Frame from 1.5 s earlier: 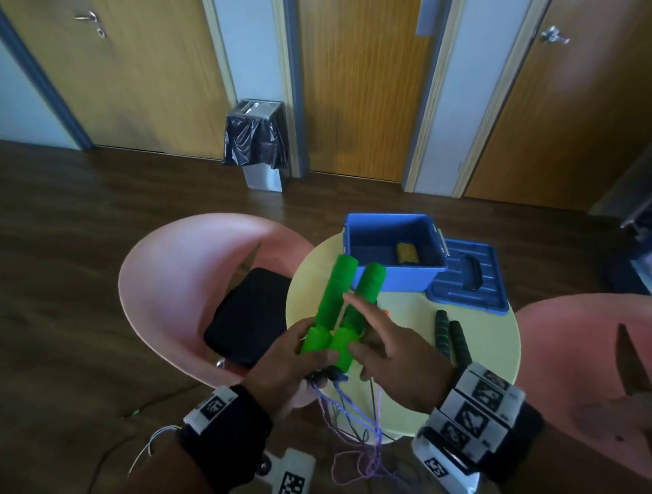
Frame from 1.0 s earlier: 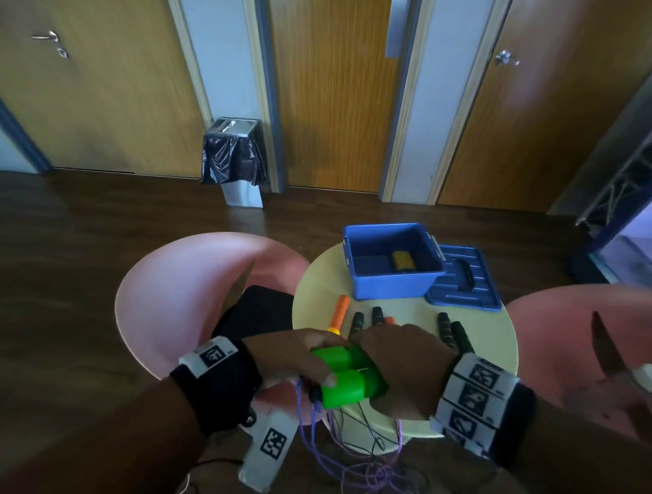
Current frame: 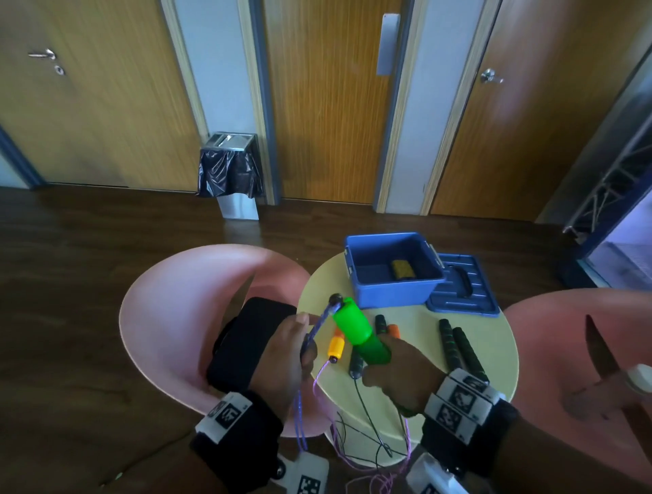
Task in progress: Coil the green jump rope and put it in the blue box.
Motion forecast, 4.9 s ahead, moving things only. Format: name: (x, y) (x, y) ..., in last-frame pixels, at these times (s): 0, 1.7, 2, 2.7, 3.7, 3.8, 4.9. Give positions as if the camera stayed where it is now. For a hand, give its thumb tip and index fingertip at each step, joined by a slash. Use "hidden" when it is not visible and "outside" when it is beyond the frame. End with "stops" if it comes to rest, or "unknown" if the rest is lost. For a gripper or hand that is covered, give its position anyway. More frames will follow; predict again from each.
green-handled jump rope: (371, 344) (360, 412) (373, 385) (350, 330) (380, 296) (391, 288) (393, 404)
left hand: (306, 315)/(319, 337) (344, 360)/(330, 357) (348, 349)/(342, 355) (332, 346)/(342, 335) (355, 313)/(357, 334) (360, 329)/(366, 337) (370, 355)/(360, 361)
right hand: (359, 381)/(362, 368) (386, 407)/(367, 380) (372, 406)/(365, 364) (339, 347)/(348, 324) (365, 324)/(371, 289) (384, 312)/(390, 279) (407, 413)/(388, 370)

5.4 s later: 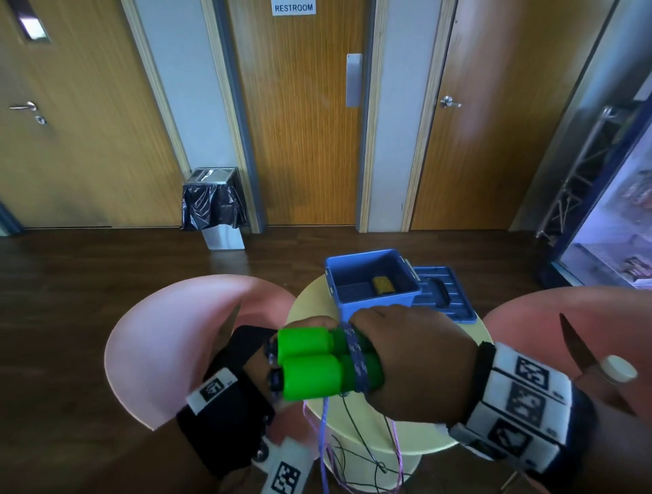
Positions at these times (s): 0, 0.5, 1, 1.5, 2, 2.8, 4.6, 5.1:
green-handled jump rope: (367, 360) (345, 319) (352, 303) (344, 387) (369, 370) (377, 351) (370, 318) (397, 314)
right hand: (357, 379)/(361, 347) (332, 338)/(347, 309) (360, 318)/(369, 288) (366, 386)/(350, 360) (396, 377)/(379, 349) (404, 356)/(395, 334) (352, 335)/(351, 259) (386, 334)/(387, 268)

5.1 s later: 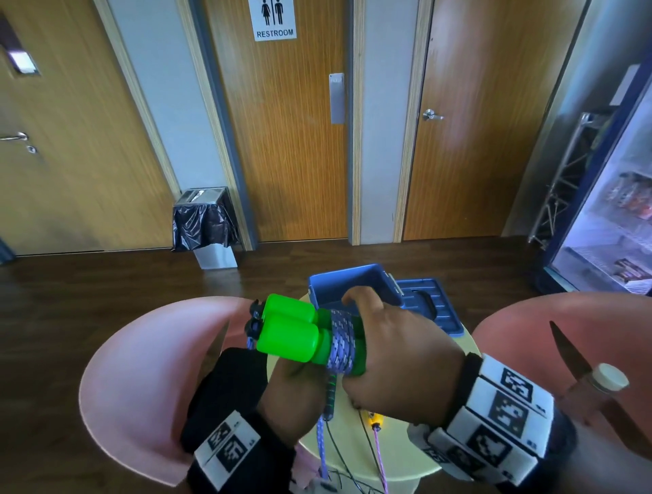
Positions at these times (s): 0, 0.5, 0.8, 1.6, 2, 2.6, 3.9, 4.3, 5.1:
green-handled jump rope: (348, 342) (436, 312) (484, 303) (491, 300) (484, 291) (489, 291) (549, 306) (534, 281) (526, 275)
right hand: (338, 364)/(339, 295) (449, 342)/(468, 296) (500, 333)/(499, 293) (503, 326)/(492, 291) (506, 323)/(484, 298) (500, 316)/(489, 290) (604, 322)/(591, 283) (599, 294)/(583, 266) (545, 318)/(535, 270)

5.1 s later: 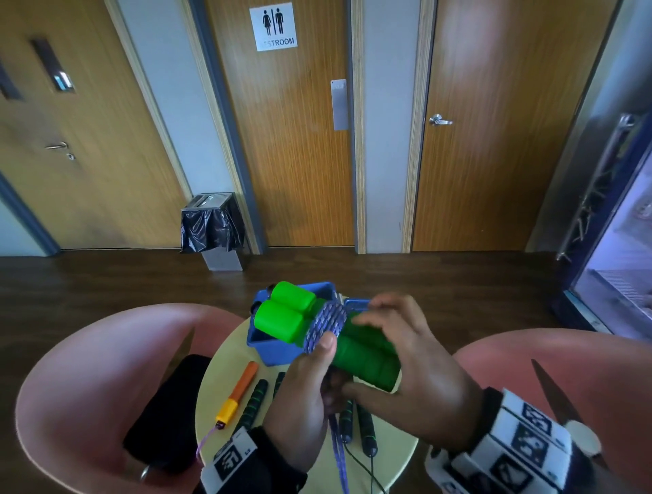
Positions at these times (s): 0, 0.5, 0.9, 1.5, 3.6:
green-handled jump rope: (329, 332) (279, 302) (236, 271) (190, 354) (165, 280)
left hand: (346, 356)/(365, 377) (270, 343)/(261, 364) (219, 319)/(227, 324) (184, 328)/(194, 323) (189, 302)/(208, 309)
right hand: (348, 385)/(351, 324) (299, 299)/(307, 315) (250, 280)/(269, 288) (203, 330)/(219, 318) (163, 262)/(181, 281)

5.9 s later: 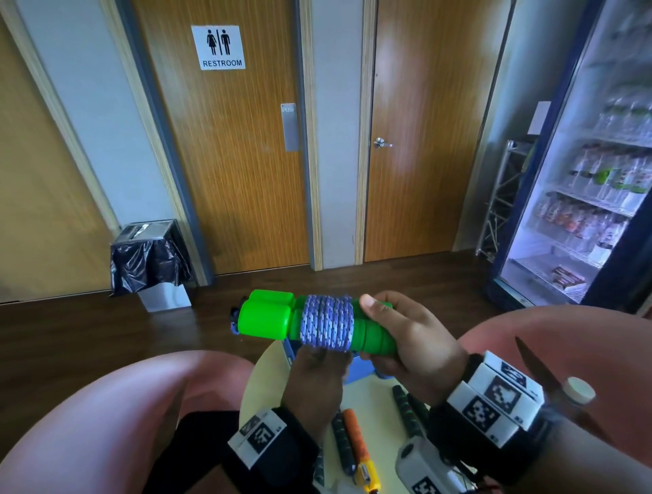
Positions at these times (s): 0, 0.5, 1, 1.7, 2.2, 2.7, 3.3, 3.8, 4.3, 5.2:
green-handled jump rope: (322, 323) (285, 350) (309, 337) (354, 344) (399, 401) (524, 387) (602, 367) (582, 328) (535, 309) (543, 312)
right hand: (365, 298)/(367, 318) (329, 321)/(333, 338) (344, 318)/(356, 327) (366, 330)/(386, 328) (393, 359)/(406, 357) (531, 330)/(530, 337) outside/(599, 330) (623, 295)/(590, 305) (593, 282)/(571, 296) (557, 307)/(572, 298)

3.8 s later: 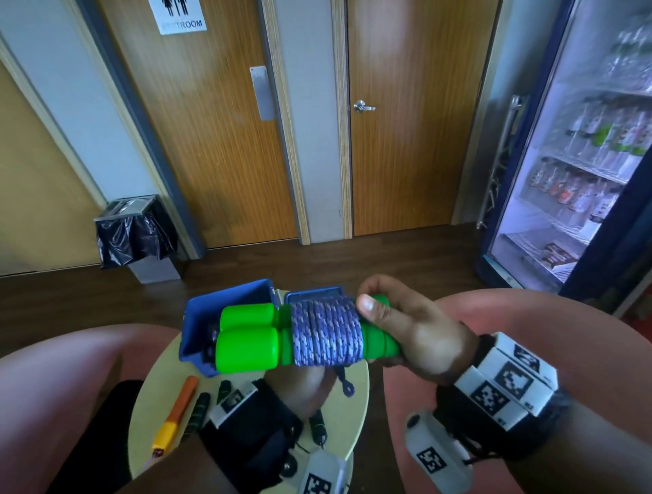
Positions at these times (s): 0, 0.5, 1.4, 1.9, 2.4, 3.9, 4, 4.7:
green-handled jump rope: (314, 333) (306, 306) (330, 308) (337, 374) (349, 345) (346, 363) (346, 367) (331, 327)
right hand: (355, 297)/(359, 304) (344, 278)/(354, 292) (345, 303)/(369, 292) (345, 346)/(367, 340) (353, 314)/(371, 321) (351, 327)/(366, 327) (348, 329)/(363, 329) (314, 339)/(321, 301)

